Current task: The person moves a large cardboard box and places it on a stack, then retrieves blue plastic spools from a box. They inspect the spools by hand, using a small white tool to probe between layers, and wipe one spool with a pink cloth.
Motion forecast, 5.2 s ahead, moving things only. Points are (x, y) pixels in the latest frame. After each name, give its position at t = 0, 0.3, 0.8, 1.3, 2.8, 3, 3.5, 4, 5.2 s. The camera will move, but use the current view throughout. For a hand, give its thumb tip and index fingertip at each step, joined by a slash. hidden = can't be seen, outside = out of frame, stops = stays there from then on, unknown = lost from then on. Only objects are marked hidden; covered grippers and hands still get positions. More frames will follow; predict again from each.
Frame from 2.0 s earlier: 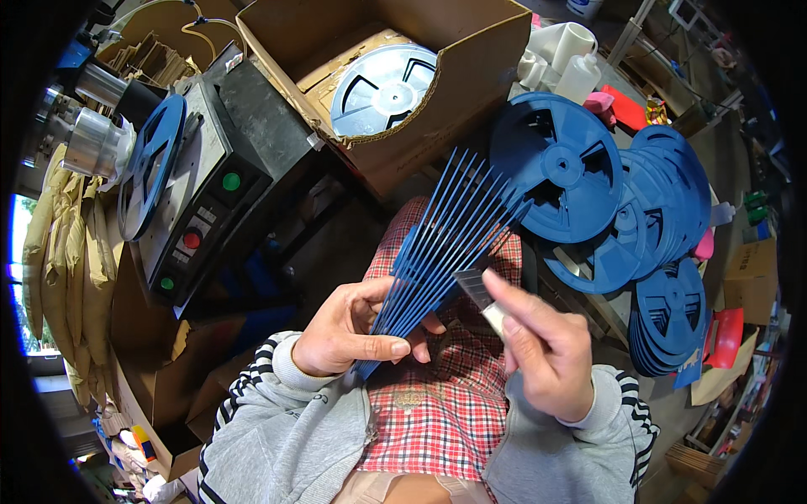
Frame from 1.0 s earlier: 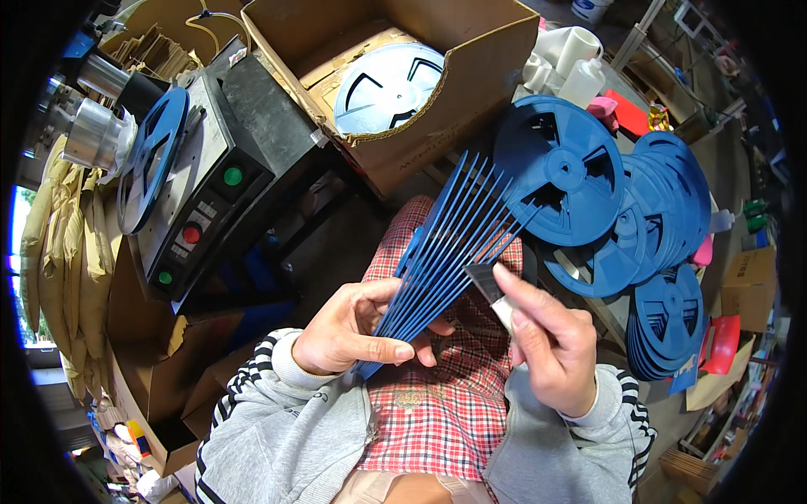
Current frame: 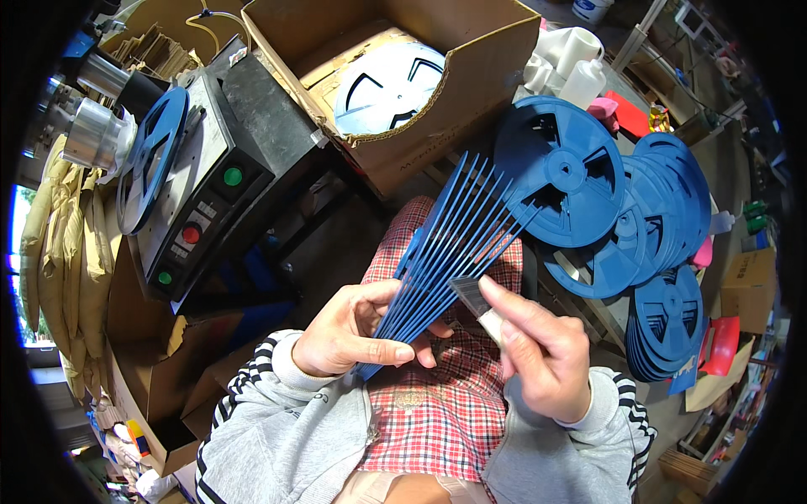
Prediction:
small blade tool with white handle: (480, 309) (482, 297) (457, 328) (455, 349) (519, 261) (511, 265) (495, 270) (489, 286) (467, 289)
right hand: (509, 326)/(488, 282) (508, 315)/(488, 270) (489, 341)/(465, 298) (466, 343)/(477, 340) (537, 281)/(528, 262) (524, 284)/(515, 241) (519, 292)/(503, 249) (512, 307)/(494, 265) (502, 307)/(477, 265)

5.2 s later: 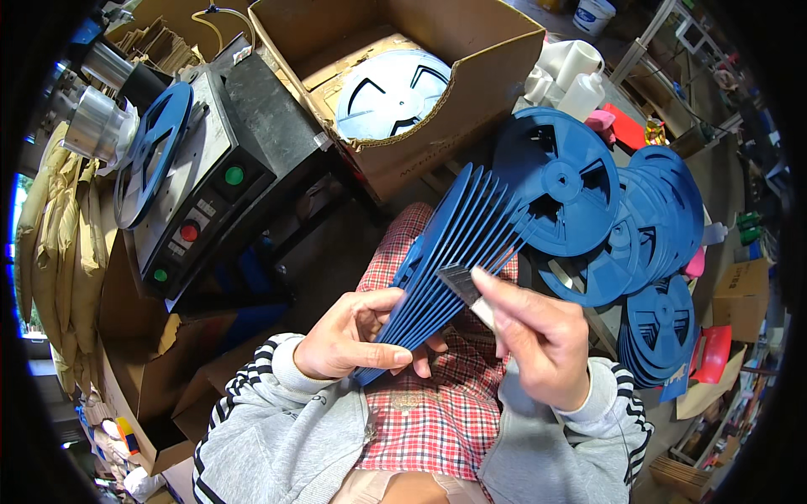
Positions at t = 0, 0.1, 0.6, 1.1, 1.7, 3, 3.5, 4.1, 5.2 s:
stack of blue plastic spool discs: (439, 267) (440, 268) (451, 268) (442, 272) (427, 278) (450, 271) (440, 238) (401, 232) (418, 219)
small blade tool with white handle: (469, 294) (471, 276) (434, 328) (498, 234) (498, 266) (610, 316) hidden hidden hidden
pink cloth: (600, 123) (600, 123) (600, 123) (600, 123) (600, 123) (600, 123) (600, 123) (609, 129) (594, 87)
translucent squeeze bottle: (581, 97) (581, 97) (581, 97) (581, 97) (581, 97) (581, 97) (581, 97) (581, 97) (619, 110)
left hand: (408, 358)/(436, 310) (410, 361)/(435, 310) (402, 363)/(430, 316) (373, 365)/(401, 316) (324, 364)/(362, 321) (379, 344)/(380, 300) (361, 315)/(364, 284) (324, 328)/(325, 292) (357, 322)/(356, 291)
right hand: (503, 312)/(480, 271) (502, 295)/(481, 253) (459, 353)/(445, 310) (505, 250)/(512, 241) (501, 262)/(493, 255) (602, 315)/(609, 317) (618, 171)/(623, 168) (610, 126)/(614, 128) (609, 113)/(632, 99)

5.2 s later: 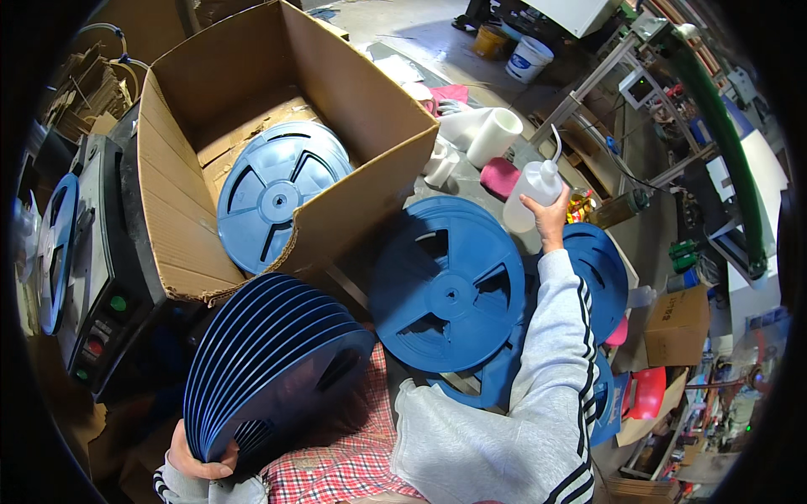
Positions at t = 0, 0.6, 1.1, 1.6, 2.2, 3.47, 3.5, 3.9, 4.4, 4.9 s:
stack of blue plastic spool discs: (275, 368) (278, 376) (281, 372) (278, 366) (277, 359) (259, 426) (255, 426) (231, 429) (240, 435) (271, 435)
pink cloth: (501, 176) (501, 176) (501, 176) (501, 176) (501, 176) (441, 376) (417, 378) (304, 369) (250, 374) (445, 431)
translucent squeeze bottle: (532, 197) (541, 255) (542, 248) (492, 169) (482, 176) stops
left hand: (229, 471)/(226, 440) (231, 474)/(229, 442) (235, 473)/(232, 443) (232, 473)/(230, 445) (225, 468)/(219, 425) (211, 489)/(208, 458) (211, 488)/(207, 458) (198, 477)/(190, 458) (219, 486)/(208, 466) (202, 498)/(195, 476)
right hand: (520, 198)/(552, 178) (533, 245)/(553, 223) (534, 237)/(555, 219) (485, 165)/(513, 152) (521, 188)/(524, 186) (484, 393)/(458, 357) (454, 391)/(432, 366) (299, 401)/(310, 379) (233, 431)/(235, 415) (438, 436)/(469, 409)

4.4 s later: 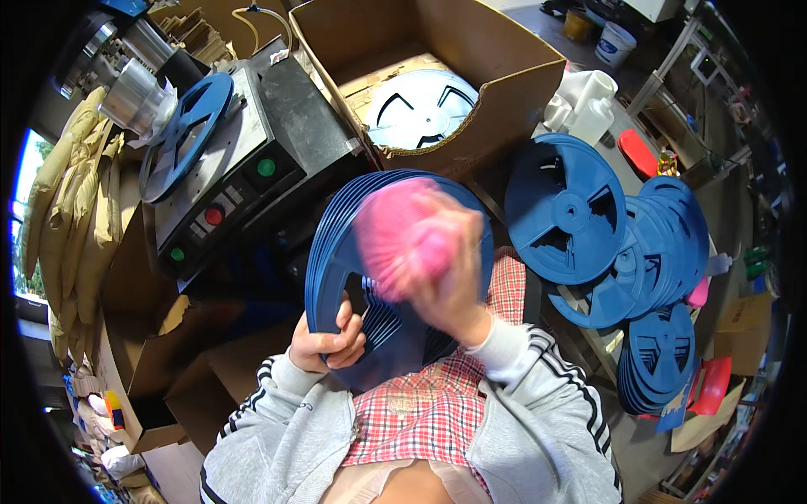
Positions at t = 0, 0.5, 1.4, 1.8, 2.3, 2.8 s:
stack of blue plastic spool discs: (397, 275) (443, 262) (499, 301) (492, 296) (494, 300) (496, 293)
pink cloth: (406, 237) (601, 264) (476, 332) (480, 379) (461, 251) (496, 332)
left hand: (343, 342)/(338, 319) (319, 351)/(322, 321) (421, 271)/(435, 289) (409, 262)/(433, 286) (426, 269)/(452, 293) (417, 265)/(439, 287)
right hand: (402, 256)/(422, 223) (594, 270)/(618, 242) (486, 356)/(491, 329) (485, 400)/(492, 375) (466, 264)/(466, 238) (495, 353)/(503, 328)

